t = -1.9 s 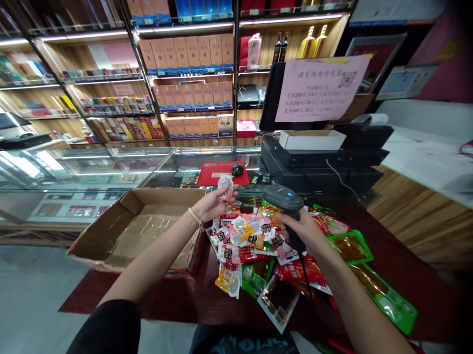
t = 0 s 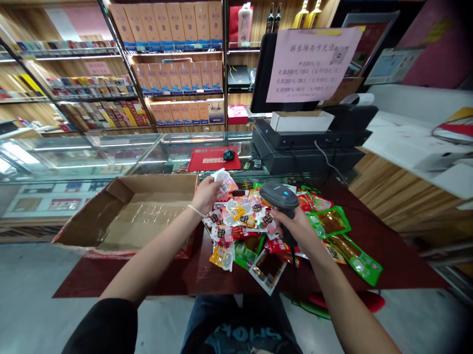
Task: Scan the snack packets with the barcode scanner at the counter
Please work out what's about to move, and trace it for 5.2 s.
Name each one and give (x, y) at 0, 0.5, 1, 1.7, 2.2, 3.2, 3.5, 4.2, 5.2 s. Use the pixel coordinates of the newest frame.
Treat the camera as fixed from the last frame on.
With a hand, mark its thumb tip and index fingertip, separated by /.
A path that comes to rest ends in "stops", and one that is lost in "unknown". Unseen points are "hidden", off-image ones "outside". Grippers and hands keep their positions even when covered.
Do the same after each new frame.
black handheld barcode scanner: (281, 201) (287, 220) (268, 202) (275, 204) (276, 203) (258, 214) (257, 216) (261, 199) (276, 196)
pink and white snack packet: (225, 182) (228, 216) (222, 202) (218, 208) hidden hidden hidden hidden hidden
yellow and clear snack packet: (235, 211) (235, 211) (235, 211) (235, 211) (238, 210) (219, 195) (218, 196) (210, 186) (186, 204)
left hand: (225, 180)/(219, 181) (230, 214)/(228, 212) (231, 206)/(229, 201) (215, 206)/(215, 203) (240, 216)/(234, 196) (217, 198)/(213, 199) (216, 198)/(213, 198) (201, 193)/(193, 194) (195, 201)/(195, 196)
right hand: (270, 210)/(278, 211) (279, 230)/(281, 229) (263, 213)/(267, 208) (270, 212)/(273, 218) (271, 211)/(274, 215) (254, 225)/(259, 226) (251, 226)/(257, 229) (253, 209)/(258, 215) (267, 205)/(272, 207)

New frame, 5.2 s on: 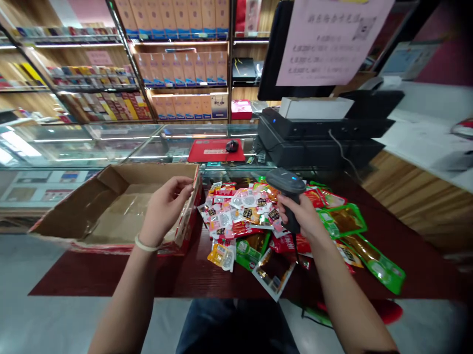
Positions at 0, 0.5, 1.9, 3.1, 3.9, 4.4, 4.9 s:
black handheld barcode scanner: (287, 186) (325, 201) (279, 212) (271, 199) (255, 199) (318, 231) (360, 254)
yellow and clear snack packet: (182, 195) (172, 203) stops
pink and white snack packet: hidden (255, 202) (227, 190) (179, 173) (175, 222) stops
left hand: (192, 189)/(192, 184) (262, 204)/(261, 199) (229, 192)/(224, 190) (173, 177)/(171, 173) (161, 187)/(162, 183) (226, 214)/(225, 205) (273, 229)/(274, 220)
right hand: (277, 196)/(281, 199) (313, 210)/(317, 217) (272, 225)/(277, 223) (260, 213)/(269, 219) (245, 212)/(255, 214) (306, 246)/(317, 261) (345, 268)/(352, 281)

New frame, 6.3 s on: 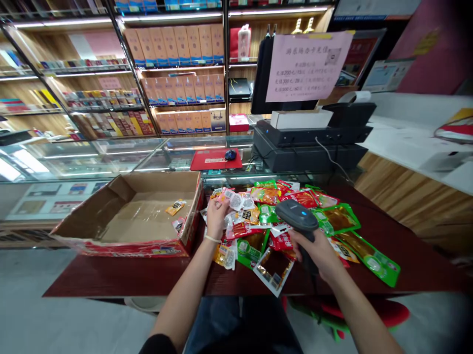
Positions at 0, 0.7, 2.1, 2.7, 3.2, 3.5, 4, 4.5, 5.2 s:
black handheld barcode scanner: (298, 217) (271, 230) (243, 212) (263, 222) (273, 234) (273, 234) (280, 228) (279, 226) (272, 227)
pink and white snack packet: (223, 199) (224, 207) (167, 207) stops
yellow and clear snack packet: (225, 255) (225, 255) (225, 255) (225, 255) (226, 256) (227, 255) (227, 232) (230, 211) (224, 200)
left hand: (228, 200)/(225, 200) (225, 202)/(226, 201) (163, 192)/(164, 188) (205, 213)/(208, 205) (227, 260)/(228, 248) (228, 263)/(231, 255) (231, 227)/(230, 226) (227, 206)/(223, 208) (222, 203)/(220, 202)
right hand: (287, 230)/(295, 239) (267, 246)/(268, 235) (234, 225)/(244, 228) (254, 236)/(263, 235) (266, 251)/(275, 254) (264, 250)/(275, 254) (271, 242)/(282, 249) (271, 239)/(281, 245) (264, 240)/(275, 249)

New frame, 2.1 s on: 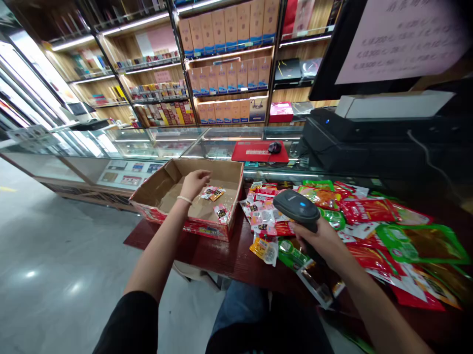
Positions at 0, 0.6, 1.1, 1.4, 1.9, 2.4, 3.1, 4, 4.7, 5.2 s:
black handheld barcode scanner: (298, 210) (325, 226) (340, 242) (340, 243) (349, 238) (347, 235) (337, 234) (317, 216) (357, 219) (380, 223)
yellow and clear snack packet: (264, 250) (264, 250) (268, 252) (269, 251) (276, 229) (281, 208) (275, 194) (214, 206) stops
left hand: (211, 178)/(211, 175) (259, 204)/(260, 197) (269, 255)/(270, 243) (270, 259)/(272, 251) (280, 223)/(277, 223) (277, 201)/(269, 203) (270, 197)/(267, 196) (214, 189)/(216, 182) (264, 185)/(264, 182) (295, 197)/(292, 187)
right hand: (287, 223)/(297, 228) (314, 239)/(323, 241) (328, 259)/(338, 266) (327, 258)/(339, 265) (336, 251)/(348, 262) (336, 248)/(345, 257) (326, 247)/(336, 260) (305, 227)/(313, 243) (342, 232)/(355, 243) (365, 234)/(373, 248)

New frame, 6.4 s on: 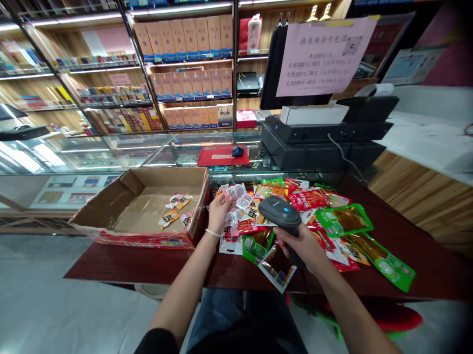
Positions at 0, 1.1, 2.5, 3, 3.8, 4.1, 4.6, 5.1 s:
black handheld barcode scanner: (281, 215) (271, 210) (299, 207) (288, 194) (267, 196) (263, 198) (262, 200) (268, 188)
pink and white snack packet: (234, 194) (186, 176) (165, 207) stops
pink and white snack packet: hidden hidden (247, 201) (244, 198) (226, 192) (227, 192) (227, 193) (225, 178)
left hand: (235, 197)/(234, 195) (181, 178)/(183, 174) (240, 191)/(244, 188) (246, 205)/(243, 194) (227, 195)/(223, 191) (228, 195)/(223, 192) (228, 195)/(223, 192) (219, 184)/(216, 179)
right hand: (273, 227)/(281, 231) (261, 223)/(272, 238) (289, 219)/(298, 229) (280, 201)/(287, 207) (262, 203)/(268, 208) (258, 207)/(262, 205) (256, 209)/(262, 210) (260, 196)/(267, 203)

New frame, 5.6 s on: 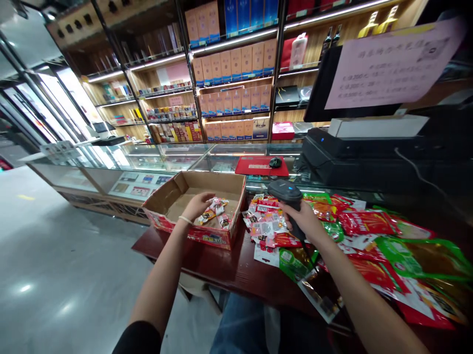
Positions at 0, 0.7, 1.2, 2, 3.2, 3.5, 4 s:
black handheld barcode scanner: (286, 196) (316, 205) (350, 220) (334, 207) (313, 211) (317, 204) (281, 199)
yellow and clear snack packet: hidden (294, 225) (294, 225) (273, 200) (268, 201) (275, 195) (215, 206)
left hand: (214, 201)/(216, 196) (245, 195)/(245, 192) (292, 222)/(293, 217) (277, 205)/(274, 203) (272, 204)/(268, 202) (277, 199)/(272, 197) (211, 196)/(212, 188)
right hand: (278, 204)/(286, 211) (307, 213)/(313, 217) (341, 227)/(343, 231) (325, 214)/(332, 222) (306, 216)/(312, 219) (309, 210)/(317, 215) (274, 207)/(284, 210)

